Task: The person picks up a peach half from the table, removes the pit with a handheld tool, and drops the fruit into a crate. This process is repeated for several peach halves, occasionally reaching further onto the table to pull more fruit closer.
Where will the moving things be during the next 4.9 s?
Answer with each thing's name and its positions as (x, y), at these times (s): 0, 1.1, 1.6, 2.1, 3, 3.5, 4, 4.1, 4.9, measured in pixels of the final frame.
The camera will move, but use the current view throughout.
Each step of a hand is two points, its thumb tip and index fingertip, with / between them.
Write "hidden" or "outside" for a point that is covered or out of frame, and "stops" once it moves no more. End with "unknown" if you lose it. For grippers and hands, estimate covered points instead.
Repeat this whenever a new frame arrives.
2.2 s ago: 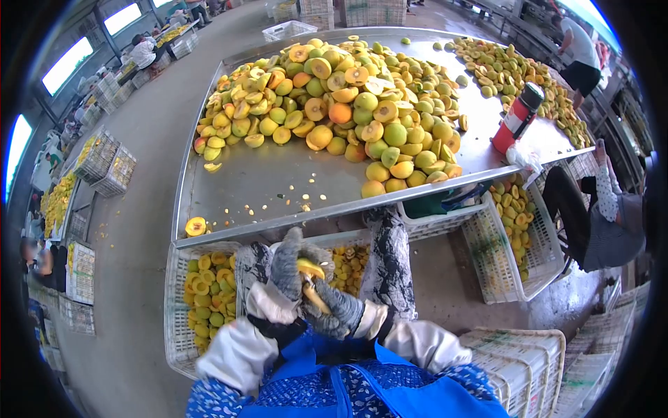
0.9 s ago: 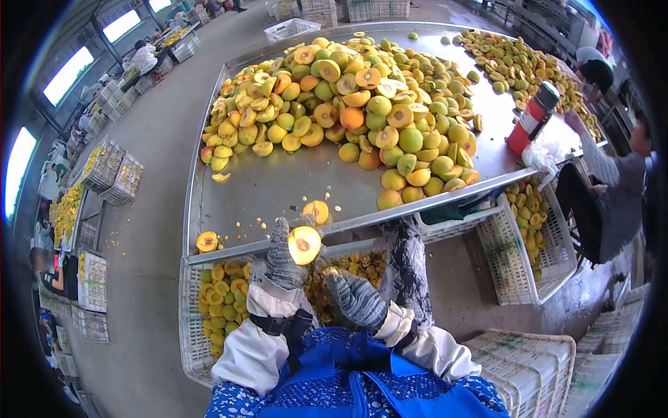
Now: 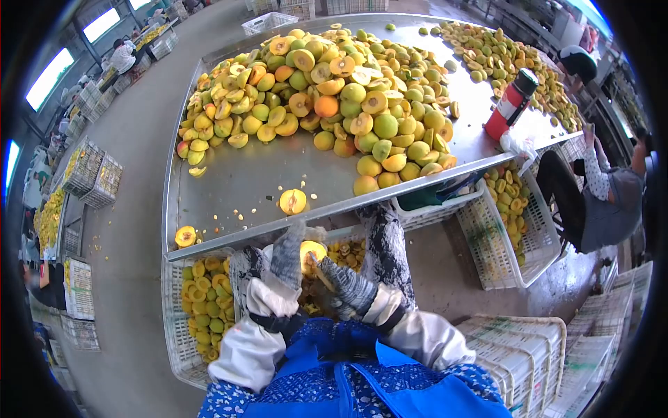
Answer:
wooden-handled pitting tool: (322, 275) (318, 285) (321, 263) (300, 260) (326, 287) (328, 293) (336, 259) (331, 265) (310, 281)
yellow peach half: (293, 202) (296, 201) (275, 223) (293, 251) (323, 269) hidden hidden hidden hidden
yellow peach half: (324, 140) (324, 140) (324, 140) (324, 140) (324, 140) (324, 140) (325, 142) (320, 154) (286, 251)
left hand: (293, 238)/(313, 240) (296, 201)/(285, 191) (256, 206)/(284, 206) (269, 242)/(288, 237) (317, 253)/(321, 250) (213, 257)/(203, 245) (333, 149)/(327, 128) (328, 155)/(320, 137) (288, 257)/(281, 244)
right hand: (327, 266)/(313, 279) (320, 299)/(315, 296) (322, 270)/(313, 267) (301, 280)/(296, 264) (330, 297)/(315, 295) (329, 285)/(326, 307) (337, 254)/(336, 283) (335, 252)/(330, 276) (320, 304)/(311, 283)

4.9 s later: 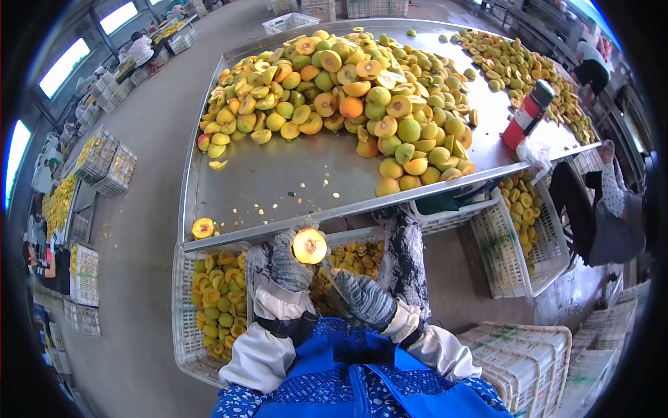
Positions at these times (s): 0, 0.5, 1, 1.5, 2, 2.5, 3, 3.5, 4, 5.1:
wooden-handled pitting tool: (331, 278) (333, 266) (342, 274) (337, 271) (357, 286) (345, 292) (340, 273) (345, 213) (338, 261) (336, 263)
yellow peach half: (309, 247) (329, 255) (338, 261) (335, 256) (345, 266) hidden hidden hidden hidden hidden
yellow peach half: (310, 123) (310, 123) (310, 123) (310, 123) (310, 123) (310, 123) (317, 151) (331, 206) (306, 245) (329, 256)
left hand: (312, 252)/(306, 239) (325, 254)/(326, 245) (301, 309)/(309, 308) (313, 272)/(319, 271) (337, 249)/(338, 246) (235, 263)/(233, 252) (320, 131)/(315, 115) (325, 192)/(327, 179) (317, 249)/(307, 231) (311, 248)/(321, 240)
right hand: (340, 301)/(331, 280) (336, 272)/(333, 272) (343, 280)/(349, 280) (338, 274)/(330, 281) (359, 274)/(346, 290) (346, 284)/(338, 307) (340, 272)/(331, 271) (343, 245)/(343, 218) (342, 267)/(334, 261) (340, 272)/(334, 267)

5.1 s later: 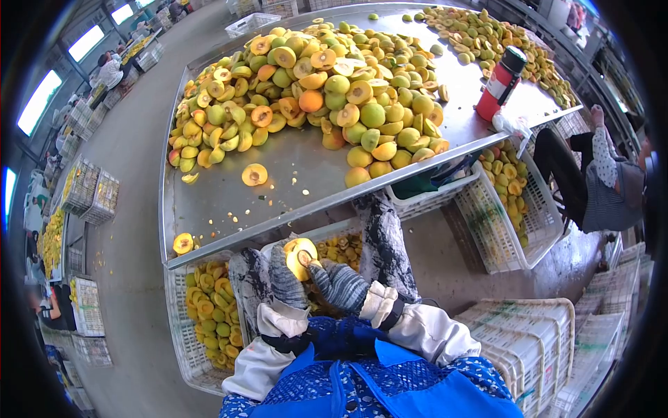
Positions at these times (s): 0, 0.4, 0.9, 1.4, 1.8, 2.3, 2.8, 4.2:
wooden-handled pitting tool: (309, 263) (312, 270) (317, 259) (317, 263) (315, 267) (325, 279) (318, 308) (315, 289)
yellow peach half: (301, 257) (306, 264) (312, 254) (314, 250) (325, 250) (344, 261) (290, 265) (297, 287)
left hand: (280, 251)/(291, 241) (266, 296)/(283, 293) (300, 244)/(307, 236) (299, 239)/(307, 236) (314, 242)/(326, 238) (330, 259)/(349, 253) (294, 259)/(301, 249) (286, 272)/(287, 268)
right hand: (313, 272)/(308, 267) (319, 276)/(318, 275) (322, 273)/(313, 261) (320, 280)/(314, 258) (315, 290)/(308, 268) (334, 297)/(318, 287) (325, 317)/(317, 315) (323, 294)/(311, 286)

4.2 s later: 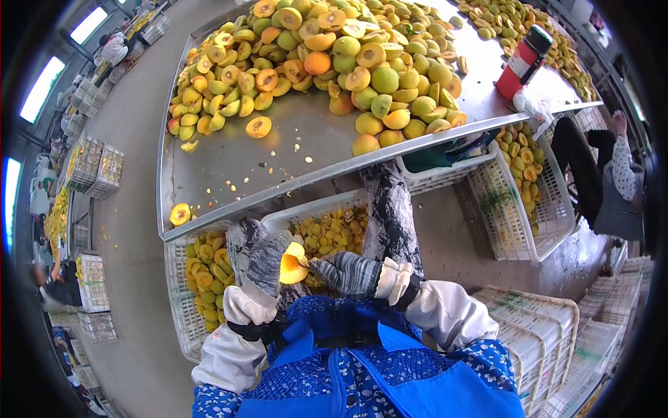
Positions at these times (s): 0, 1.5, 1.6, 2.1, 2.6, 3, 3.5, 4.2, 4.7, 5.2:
wooden-handled pitting tool: (312, 268) (299, 278) (303, 272) (326, 227) (288, 228) (295, 234) (303, 237) (312, 253) (321, 273) (303, 282)
yellow peach half: (259, 127) (259, 127) (259, 127) (267, 138) (273, 223) (281, 227) (297, 228) (312, 238) (321, 252) hidden
left hand: (282, 247)/(283, 243) (204, 181)/(190, 165) (237, 143)/(227, 127) (267, 133)/(275, 129) (270, 224)/(265, 211) (267, 217)/(277, 211) (272, 218)/(287, 211) (315, 238)/(309, 216) (314, 236)/(317, 210) (188, 225)/(180, 217)
right hand: (321, 274)/(308, 264) (301, 286)/(298, 284) (303, 272)/(302, 276) (327, 231)/(315, 237) (299, 248)/(286, 229) (300, 256)/(291, 231) (308, 253)/(301, 240) (313, 254)/(307, 256) (324, 277)/(307, 265) (307, 274)/(305, 295)

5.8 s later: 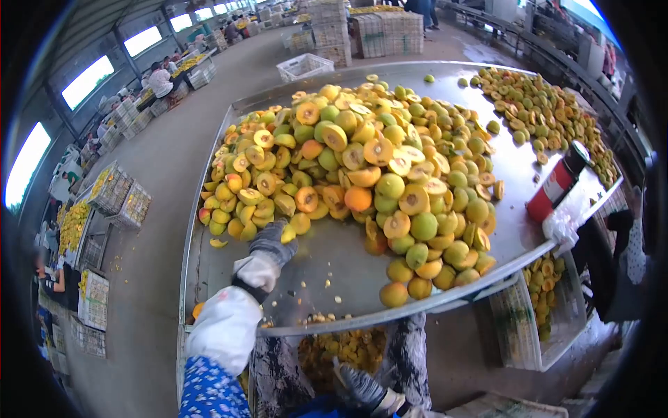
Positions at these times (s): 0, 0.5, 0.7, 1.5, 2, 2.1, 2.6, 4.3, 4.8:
wooden-handled pitting tool: (338, 369) (342, 369) (340, 363) (327, 375) (332, 387) (332, 390) (333, 387) (319, 416) (318, 412)
yellow peach half: (286, 232) (315, 384) (309, 375) (320, 384) (323, 367) (325, 370) hidden hidden (275, 387)
left hand: (296, 246)/(287, 227) (313, 383)/(314, 367) (293, 377)/(292, 363) (306, 376)/(320, 369) (300, 386)/(311, 379) (303, 387)/(314, 379) unknown
right hand: (339, 373)/(331, 368) (330, 375)/(326, 362) (335, 378)/(335, 364) (326, 392)/(323, 382) (333, 399)/(329, 386) (334, 403)/(329, 389) (335, 402)/(328, 384) (324, 408)/(311, 417) (316, 411)/(313, 411)

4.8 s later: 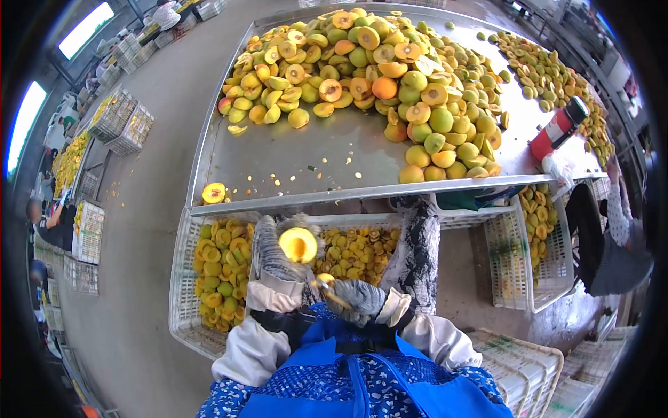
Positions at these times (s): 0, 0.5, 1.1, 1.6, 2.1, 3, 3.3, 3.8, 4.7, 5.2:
wooden-handled pitting tool: (333, 296) (328, 268) (351, 245) (322, 292) (339, 246) (341, 264) (343, 274) (346, 273) (350, 293) (338, 267)
orange peach half: (330, 91) (330, 91) (337, 112) (311, 224) (333, 240) (340, 254) (338, 254) (349, 258) (335, 256) hidden
left hand: (267, 226)/(295, 225) (302, 102)/(286, 81) (343, 108)/(339, 102) (300, 211)/(317, 214) (331, 234)/(333, 230) (324, 260)/(330, 266) (323, 262)/(329, 271) (339, 232)/(346, 247) (333, 257)/(327, 237) (314, 105)/(300, 90)
right hand: (332, 292)/(327, 296) (331, 282)/(324, 287) (360, 261)/(347, 259) (331, 292)/(321, 297) (347, 257)/(342, 252) (342, 281)/(335, 270) (345, 266)/(331, 271) (347, 288)/(343, 278) (359, 277)/(337, 290) (345, 282)/(335, 268)

